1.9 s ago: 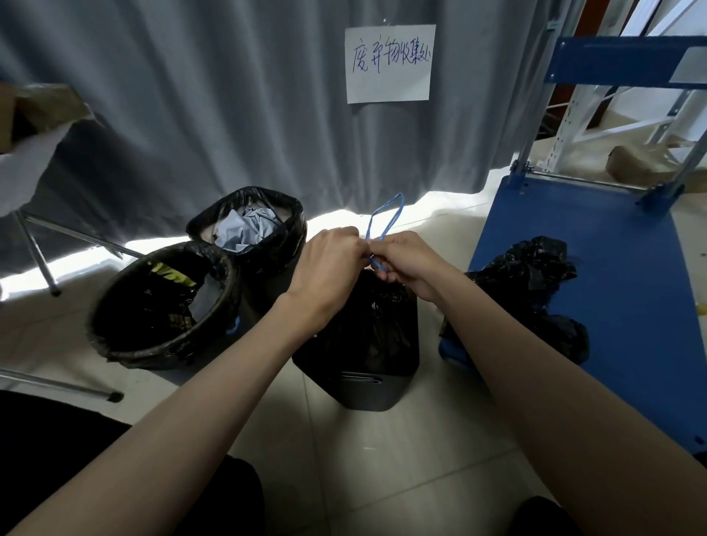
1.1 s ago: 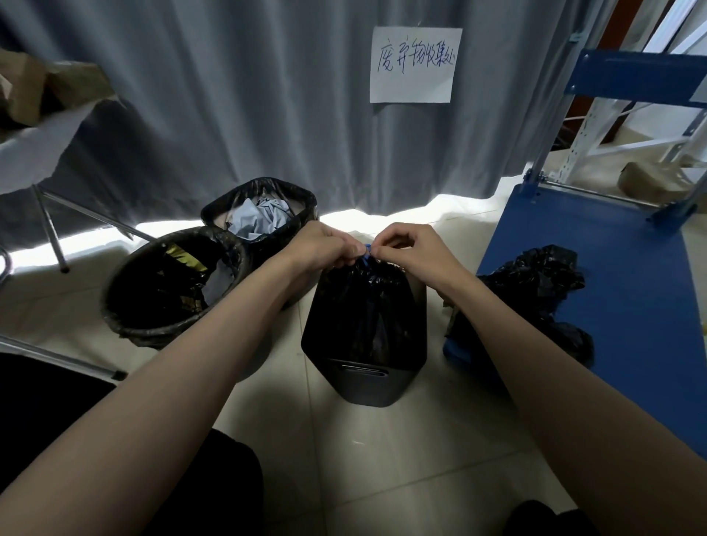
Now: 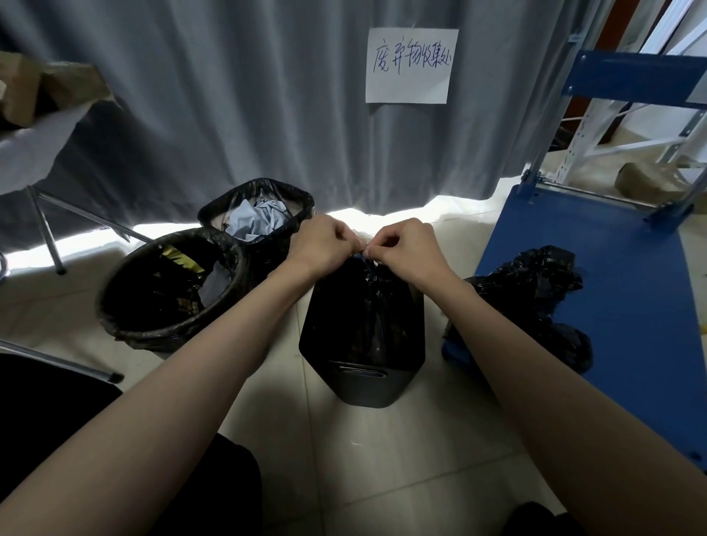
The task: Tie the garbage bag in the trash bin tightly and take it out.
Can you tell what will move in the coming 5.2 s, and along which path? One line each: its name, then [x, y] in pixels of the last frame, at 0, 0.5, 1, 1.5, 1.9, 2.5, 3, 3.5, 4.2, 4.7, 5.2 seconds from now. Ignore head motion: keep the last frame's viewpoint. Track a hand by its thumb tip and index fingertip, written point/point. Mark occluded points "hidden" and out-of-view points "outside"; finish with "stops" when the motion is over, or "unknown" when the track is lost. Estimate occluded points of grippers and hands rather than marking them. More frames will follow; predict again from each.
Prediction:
left hand: [362, 243]/[357, 252] [357, 239]/[355, 250] [360, 241]/[355, 249] [368, 246]/[352, 254] [363, 243]/[349, 249] [333, 239]/[333, 240] [346, 226]/[342, 222] [367, 255]/[354, 267] [371, 283]/[370, 273] [367, 249]/[371, 249] [370, 242]/[369, 235]
right hand: [368, 252]/[366, 255] [366, 247]/[371, 254] [382, 233]/[375, 235] [401, 239]/[405, 253] [375, 259]/[383, 269] [409, 294]/[415, 309] [402, 298]/[408, 290] [392, 266]/[379, 273] [394, 254]/[382, 255] [396, 236]/[386, 241] [385, 249]/[382, 247]

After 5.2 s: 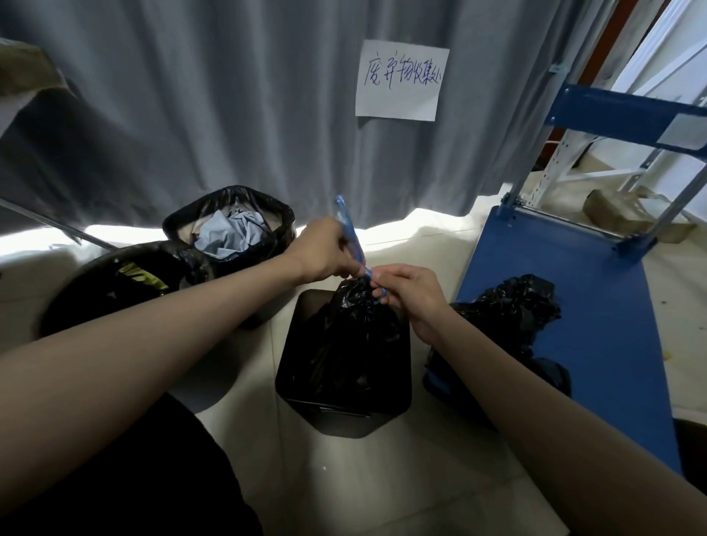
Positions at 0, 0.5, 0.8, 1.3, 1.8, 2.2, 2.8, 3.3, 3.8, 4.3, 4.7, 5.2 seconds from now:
left hand: [359, 274]/[357, 266] [379, 256]/[378, 251] [377, 284]/[373, 268] [380, 283]/[367, 263] [376, 266]/[360, 271] [381, 284]/[375, 274] [390, 277]/[376, 272] [396, 287]/[392, 283] [359, 280]/[363, 284] [365, 275]/[357, 281] [369, 275]/[367, 278] [363, 278]/[365, 281]
right hand: [373, 280]/[371, 278] [378, 264]/[376, 267] [383, 264]/[377, 259] [388, 257]/[381, 256] [397, 260]/[392, 261] [386, 261]/[379, 259] [386, 264]/[379, 266] [385, 285]/[377, 281] [382, 278]/[383, 270] [363, 288]/[375, 285] [370, 285]/[374, 287] [388, 278]/[381, 285]

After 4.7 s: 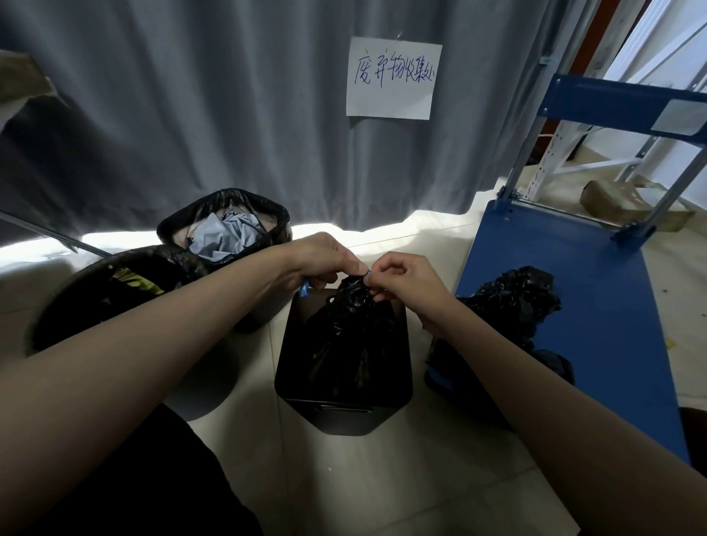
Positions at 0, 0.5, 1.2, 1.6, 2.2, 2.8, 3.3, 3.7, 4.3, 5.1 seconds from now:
filled black garbage bag with blue drawstring: [349, 337] [352, 336] [349, 337] [349, 337] [345, 347] [349, 344] [346, 271] [351, 208] [403, 205] [398, 270]
left hand: [364, 271]/[362, 274] [358, 274]/[360, 277] [336, 255]/[346, 261] [365, 251]/[366, 253] [367, 321]/[359, 280] [349, 278]/[353, 279] [328, 178]/[337, 170] [325, 84]/[337, 70] [410, 75]/[422, 64] [399, 240]/[391, 216]
right hand: [365, 280]/[370, 282] [383, 274]/[377, 280] [364, 301]/[369, 301] [347, 296]/[366, 276] [368, 306]/[371, 286] [401, 331]/[400, 307] [406, 329]/[410, 312] [416, 159]/[419, 141] [437, 106]/[434, 101] [426, 249]/[425, 232]

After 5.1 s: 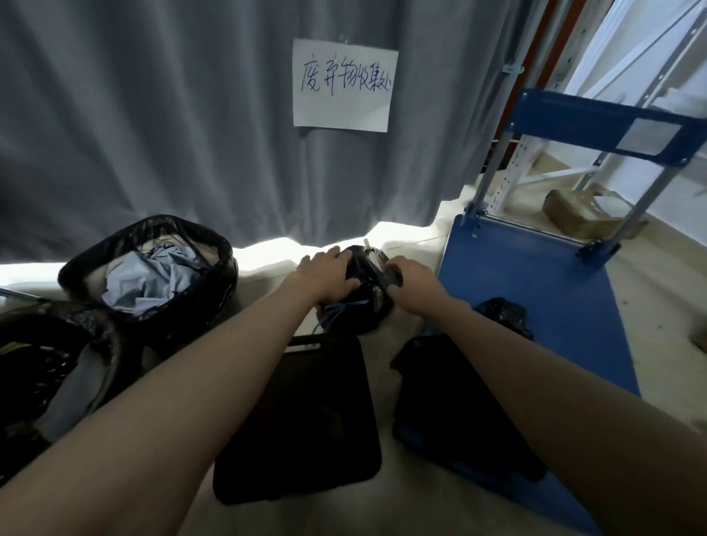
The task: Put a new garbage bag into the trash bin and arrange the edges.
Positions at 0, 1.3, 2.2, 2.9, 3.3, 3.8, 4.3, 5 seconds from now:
empty black garbage bag: [453, 392] [491, 405] [590, 285] [704, 227] [517, 243] [357, 248] [293, 332] [332, 313]
left hand: [358, 278]/[348, 248] [491, 359]/[491, 336] [628, 180]/[638, 174] [557, 216]/[539, 136] [416, 140]/[429, 132] [274, 209]/[237, 152] [228, 222]/[217, 232] [274, 207]/[240, 207]
right hand: [389, 288]/[387, 266] [521, 349]/[513, 352] [572, 277]/[593, 263] [661, 174]/[671, 172] [562, 173]/[561, 176] [464, 199]/[426, 169] [346, 223]/[388, 188] [372, 236]/[361, 235]

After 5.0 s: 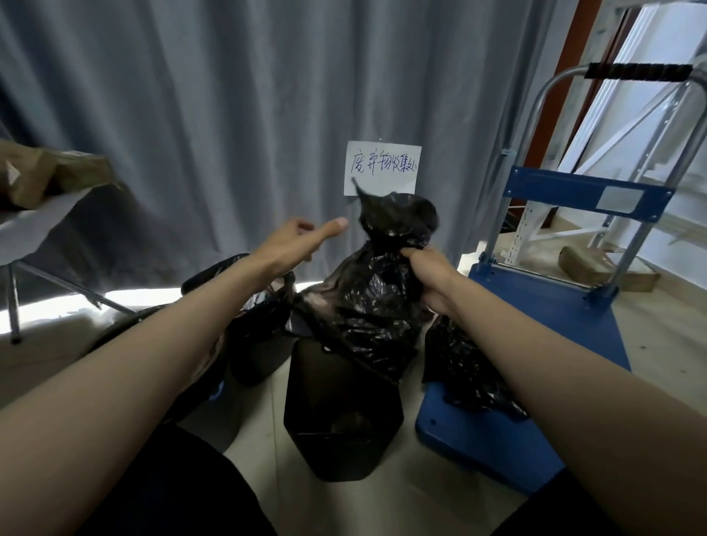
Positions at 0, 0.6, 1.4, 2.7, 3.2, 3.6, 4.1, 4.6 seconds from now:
empty black garbage bag: [373, 293] [348, 320] [340, 376] [360, 354] [357, 339] [353, 377] [351, 362] [350, 374]
left hand: [350, 224]/[324, 232] [332, 249]/[336, 248] [339, 349]/[347, 312] [342, 316]/[336, 314] [336, 294]/[325, 289] [312, 339]/[317, 329] [324, 320]/[333, 319] [300, 336]/[310, 329]
right hand: [399, 253]/[392, 252] [366, 258]/[361, 290] [357, 324]/[356, 323] [380, 311]/[384, 295] [388, 285]/[396, 276] [390, 344]/[380, 344] [392, 319]/[378, 323] [391, 342]/[386, 343]

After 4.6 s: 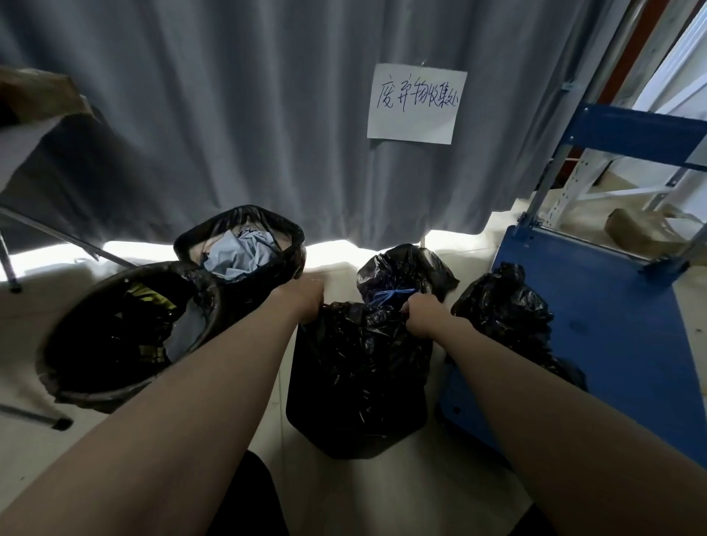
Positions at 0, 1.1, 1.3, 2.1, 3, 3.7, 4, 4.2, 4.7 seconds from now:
empty black garbage bag: [365, 354] [347, 365] [353, 363] [356, 368] [361, 361] [364, 369] [358, 381] stops
left hand: [308, 309]/[320, 299] [298, 366]/[305, 357] [287, 359]/[292, 352] [332, 330]/[341, 324] [345, 313]/[342, 308] [308, 385]/[323, 378] [292, 419]/[301, 416] [279, 434]/[284, 432] [289, 394]/[284, 384]
right hand: [414, 320]/[407, 319] [391, 363]/[386, 370] [432, 357]/[418, 362] [379, 343]/[388, 359] [389, 335]/[402, 311] [431, 399]/[425, 388] [421, 445]/[422, 431] [426, 453]/[415, 437] [429, 389]/[431, 401]

